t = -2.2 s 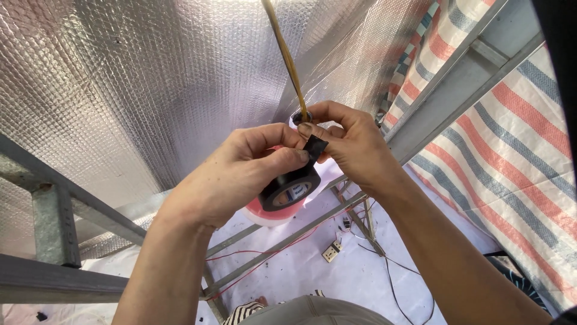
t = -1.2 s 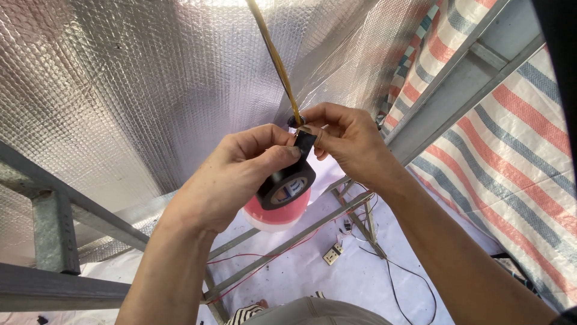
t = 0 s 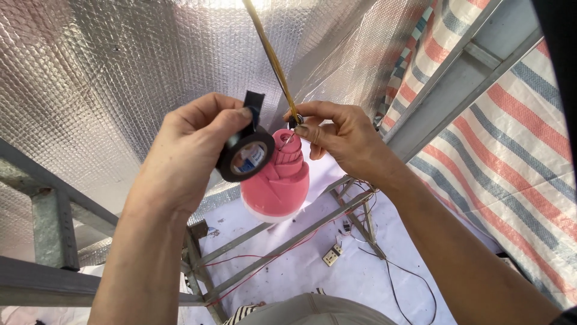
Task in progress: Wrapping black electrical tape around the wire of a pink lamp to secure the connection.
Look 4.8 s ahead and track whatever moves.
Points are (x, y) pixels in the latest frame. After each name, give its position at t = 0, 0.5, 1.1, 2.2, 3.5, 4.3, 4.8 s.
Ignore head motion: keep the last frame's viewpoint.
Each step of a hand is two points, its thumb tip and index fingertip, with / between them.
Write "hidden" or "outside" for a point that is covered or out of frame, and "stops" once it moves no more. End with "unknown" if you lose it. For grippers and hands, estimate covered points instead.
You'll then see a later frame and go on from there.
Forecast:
roll of black electrical tape: (246, 154) (265, 156) (267, 163) (267, 175) (262, 174) (259, 174) (257, 177)
pink lamp: (275, 182) (275, 185) (273, 188) (270, 191) (268, 193) (268, 196) (266, 200)
yellow electrical wire: (272, 57) (269, 56) (262, 62) (234, 72) (209, 76) (198, 76) (201, 78)
left hand: (242, 113)/(251, 118) (277, 122)/(276, 108) (254, 125)/(265, 114) (270, 117)/(259, 132) (256, 133)/(253, 139) (252, 115)/(254, 122) (248, 117)/(245, 124)
right hand: (299, 137)/(290, 115) (297, 136)/(290, 112) (289, 134)/(286, 121) (273, 138)/(267, 126) (274, 136)/(267, 116) (270, 142)/(263, 119) (266, 139)/(258, 118)

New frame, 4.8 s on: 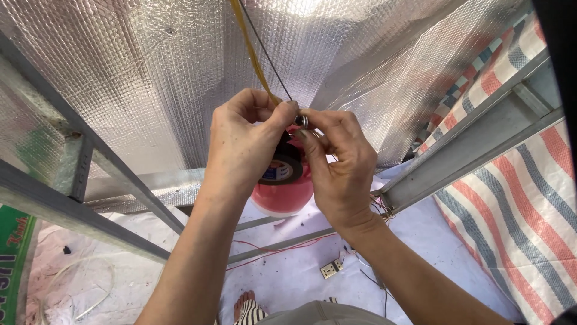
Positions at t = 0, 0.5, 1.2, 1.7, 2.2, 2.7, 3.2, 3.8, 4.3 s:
roll of black electrical tape: (280, 167) (277, 176) hidden hidden hidden (278, 169) (280, 175) (252, 153) (244, 128)
pink lamp: (283, 191) (284, 195) (292, 179) (294, 171) (287, 174) (291, 177) (287, 186) (280, 182) (281, 176)
yellow electrical wire: (253, 57) (267, 57) (277, 57) (282, 51) (280, 51) (263, 44) (267, 47) (277, 50) (302, 48)
left hand: (288, 106)/(283, 113) (285, 127)/(292, 110) (282, 141)/(290, 136) (284, 129)/(291, 125) (280, 128)/(290, 126) (282, 127)/(287, 120) (280, 132)/(287, 110) (251, 85)/(265, 98) (217, 107)/(240, 83)
right hand: (299, 133)/(297, 110) (295, 134)/(292, 115) (295, 128)/(296, 113) (305, 120)/(302, 107) (307, 124)/(299, 110) (300, 126)/(298, 117) (298, 124)/(295, 120) (300, 123)/(298, 118) (314, 128)/(310, 119)

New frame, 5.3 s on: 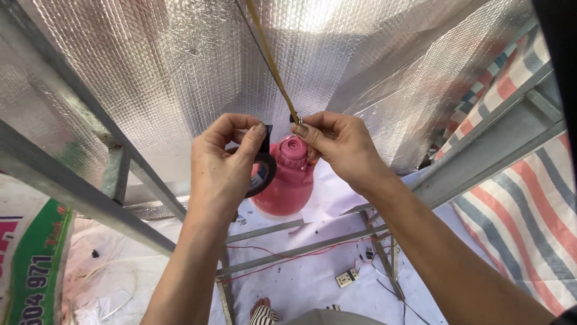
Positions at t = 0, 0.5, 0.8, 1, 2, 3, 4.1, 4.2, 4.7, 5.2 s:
roll of black electrical tape: (260, 173) (268, 156) (272, 145) (272, 141) (270, 152) (271, 163) hidden hidden (283, 106) (246, 147)
pink lamp: (285, 181) (294, 184) (294, 180) (293, 179) (303, 188) (301, 182) (290, 178) (291, 177) (292, 175) (295, 182)
yellow electrical wire: (270, 59) (272, 66) (269, 57) (268, 54) (262, 57) (267, 58) (260, 55) (262, 55) (254, 53) (256, 54)
left hand: (260, 131)/(262, 129) (285, 128)/(282, 124) (288, 127)/(284, 124) (287, 126)/(284, 123) (294, 129)/(288, 124) (285, 139)/(286, 134) (293, 130)/(297, 84) (294, 131)/(300, 80) (296, 130)/(311, 101) (272, 140)/(287, 112)
right hand: (298, 127)/(297, 127) (301, 124)/(298, 121) (302, 126)/(298, 125) (299, 124)/(297, 123) (306, 124)/(301, 123) (310, 123)/(308, 120) (307, 128)/(310, 109) (308, 129)/(307, 113) (306, 130)/(310, 115) (308, 132)/(321, 121)

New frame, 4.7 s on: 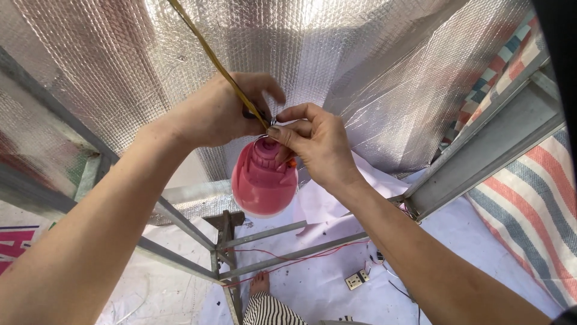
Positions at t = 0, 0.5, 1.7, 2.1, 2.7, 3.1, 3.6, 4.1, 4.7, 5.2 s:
roll of black electrical tape: (250, 112) (214, 154) (222, 157) (219, 150) (218, 145) (221, 158) (213, 165) (213, 160) (237, 143) (235, 142)
pink lamp: (264, 180) (267, 186) (271, 188) (269, 197) (268, 194) (267, 186) stops
left hand: (266, 135)/(278, 106) (239, 146)/(256, 118) (268, 134)/(276, 126) (266, 134)/(273, 130) (266, 129)/(268, 126) (265, 113)/(262, 115) (218, 145)/(234, 114) (236, 136)/(238, 128) (259, 130)/(270, 115) (257, 134)/(263, 92)
right hand: (274, 134)/(281, 119) (276, 136)/(291, 125) (279, 135)/(292, 127) (277, 144)/(276, 131) (280, 145)/(275, 135) (281, 139)/(281, 132) (281, 145)/(279, 136) (278, 144)/(276, 135) (277, 139)/(282, 120) (277, 138)/(279, 125)

